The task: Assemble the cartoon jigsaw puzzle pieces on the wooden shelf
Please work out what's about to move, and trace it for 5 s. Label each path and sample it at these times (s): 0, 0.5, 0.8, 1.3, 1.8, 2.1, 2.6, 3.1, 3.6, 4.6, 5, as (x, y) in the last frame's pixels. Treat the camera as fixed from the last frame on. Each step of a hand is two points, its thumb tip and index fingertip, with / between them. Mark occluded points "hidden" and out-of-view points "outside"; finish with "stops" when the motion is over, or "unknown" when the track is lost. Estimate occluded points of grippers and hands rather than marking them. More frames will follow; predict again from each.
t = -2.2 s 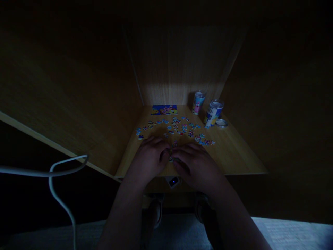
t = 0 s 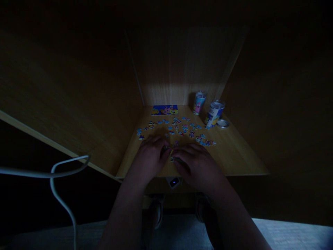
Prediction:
left hand: (168, 150)/(168, 151) (167, 150)/(168, 151) (167, 150)/(169, 150) (168, 151)/(169, 151) (169, 151)/(172, 153) (170, 152)/(173, 155) (170, 152)/(174, 153) (172, 153)/(174, 154) (174, 154)/(174, 155) stops

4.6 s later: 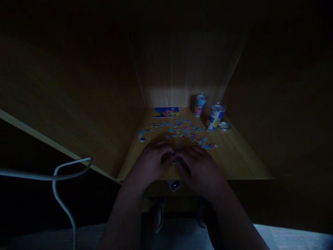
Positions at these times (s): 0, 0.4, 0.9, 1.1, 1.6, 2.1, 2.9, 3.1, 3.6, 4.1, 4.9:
right hand: (179, 164)/(174, 159) (179, 164)/(174, 158) (179, 164)/(174, 158) (179, 164)/(175, 159) (179, 164)/(175, 158) (175, 165)/(170, 155) (181, 159)/(175, 155) (196, 155)/(189, 148) (193, 153)/(191, 151) (189, 154)/(190, 152) (192, 153)/(192, 150)

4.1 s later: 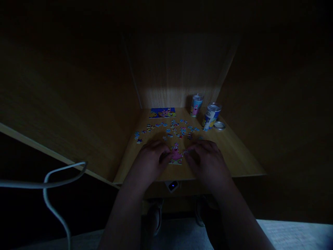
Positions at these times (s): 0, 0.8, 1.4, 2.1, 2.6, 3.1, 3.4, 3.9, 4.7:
left hand: (170, 156)/(168, 158) (174, 157)/(175, 158) (179, 157)/(180, 160) (179, 160)/(182, 160) (179, 159)/(182, 160) (179, 158)/(181, 159) (179, 159)/(181, 160) (179, 157)/(182, 157) (178, 159)/(181, 149)
right hand: (187, 154)/(188, 152) (189, 153)/(189, 150) (189, 154)/(188, 152) (188, 154)/(185, 155) (189, 153)/(187, 153) (191, 151)/(188, 151) (191, 151)/(189, 151) (188, 153)/(188, 149) (183, 155)/(187, 138)

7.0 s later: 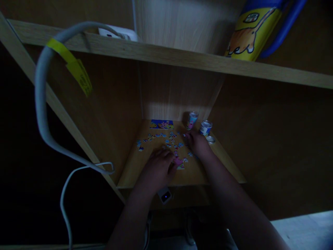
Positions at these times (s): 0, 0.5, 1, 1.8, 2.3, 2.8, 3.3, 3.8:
small pink puzzle piece: (185, 135) (189, 147) (184, 155) (182, 158) stops
right hand: (186, 136)/(184, 136) (188, 146)/(187, 149) (184, 155)/(181, 156) (184, 156)/(180, 158) (183, 157)/(178, 160) (187, 154)/(180, 153) (189, 156)/(185, 158) (181, 157)/(182, 158)

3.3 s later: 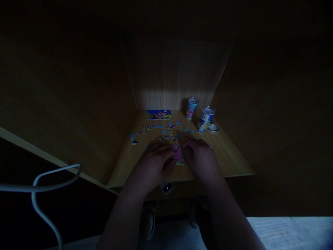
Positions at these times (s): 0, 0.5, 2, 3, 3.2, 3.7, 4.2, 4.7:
right hand: (188, 148)/(184, 151) (179, 150)/(180, 151) (183, 147)/(182, 149) (181, 150)/(178, 153) stops

